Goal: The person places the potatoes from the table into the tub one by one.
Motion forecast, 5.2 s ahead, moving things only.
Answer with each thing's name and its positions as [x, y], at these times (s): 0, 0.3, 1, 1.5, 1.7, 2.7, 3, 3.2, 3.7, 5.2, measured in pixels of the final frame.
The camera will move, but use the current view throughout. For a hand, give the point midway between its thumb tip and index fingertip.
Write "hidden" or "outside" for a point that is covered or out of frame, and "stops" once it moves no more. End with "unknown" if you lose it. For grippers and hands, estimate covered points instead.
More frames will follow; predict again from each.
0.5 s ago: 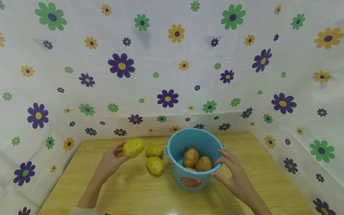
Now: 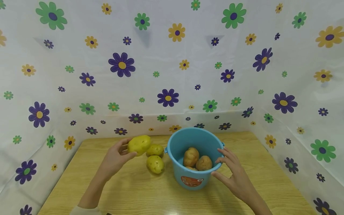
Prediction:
yellow-green potato: [139, 145] [144, 144] [158, 142] [172, 141] [175, 141] [191, 162] stops
left hand: [138, 144] [142, 144] [154, 141] [168, 140] [171, 139] [176, 138] [176, 138] [175, 138] [166, 138] [149, 149]

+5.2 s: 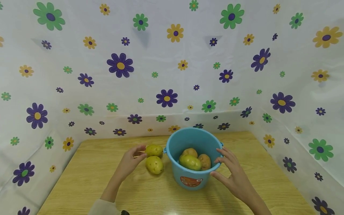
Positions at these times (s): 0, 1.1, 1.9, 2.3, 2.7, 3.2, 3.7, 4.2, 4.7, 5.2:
speckled yellow-green potato: [154, 165] [155, 165] [155, 165] [155, 165] [155, 165] [154, 167] [148, 164] [144, 159] [141, 153] [145, 148]
left hand: [148, 149] [152, 157] [152, 161] [153, 162] [154, 162] [153, 163] [147, 161] [144, 157] [141, 151] [144, 146]

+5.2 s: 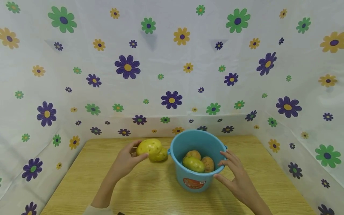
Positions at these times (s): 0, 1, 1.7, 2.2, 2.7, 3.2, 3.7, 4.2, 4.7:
speckled yellow-green potato: [149, 148] [169, 138] [185, 139] [189, 140] [188, 150] stops
left hand: [148, 146] [166, 137] [182, 137] [187, 137] [188, 136] [182, 133] [174, 133] [165, 135] [158, 138]

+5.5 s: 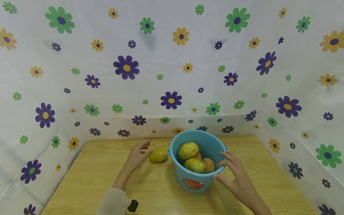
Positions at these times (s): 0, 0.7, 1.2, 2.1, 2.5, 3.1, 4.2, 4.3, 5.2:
yellow-green potato: [159, 155] [159, 155] [159, 154] [158, 154] [159, 154] [156, 155] [153, 152] [153, 151] [156, 149]
left hand: [153, 145] [154, 149] [155, 152] [156, 153] [157, 153] [154, 153] [151, 151] [151, 151] [153, 149]

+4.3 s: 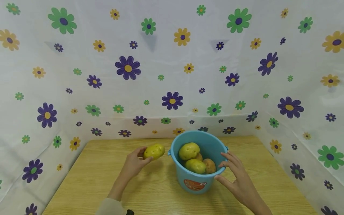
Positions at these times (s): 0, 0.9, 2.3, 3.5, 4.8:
yellow-green potato: [154, 152] [157, 149] [176, 142] [200, 145] [202, 154]
left hand: [152, 152] [154, 149] [172, 142] [197, 144] [195, 140]

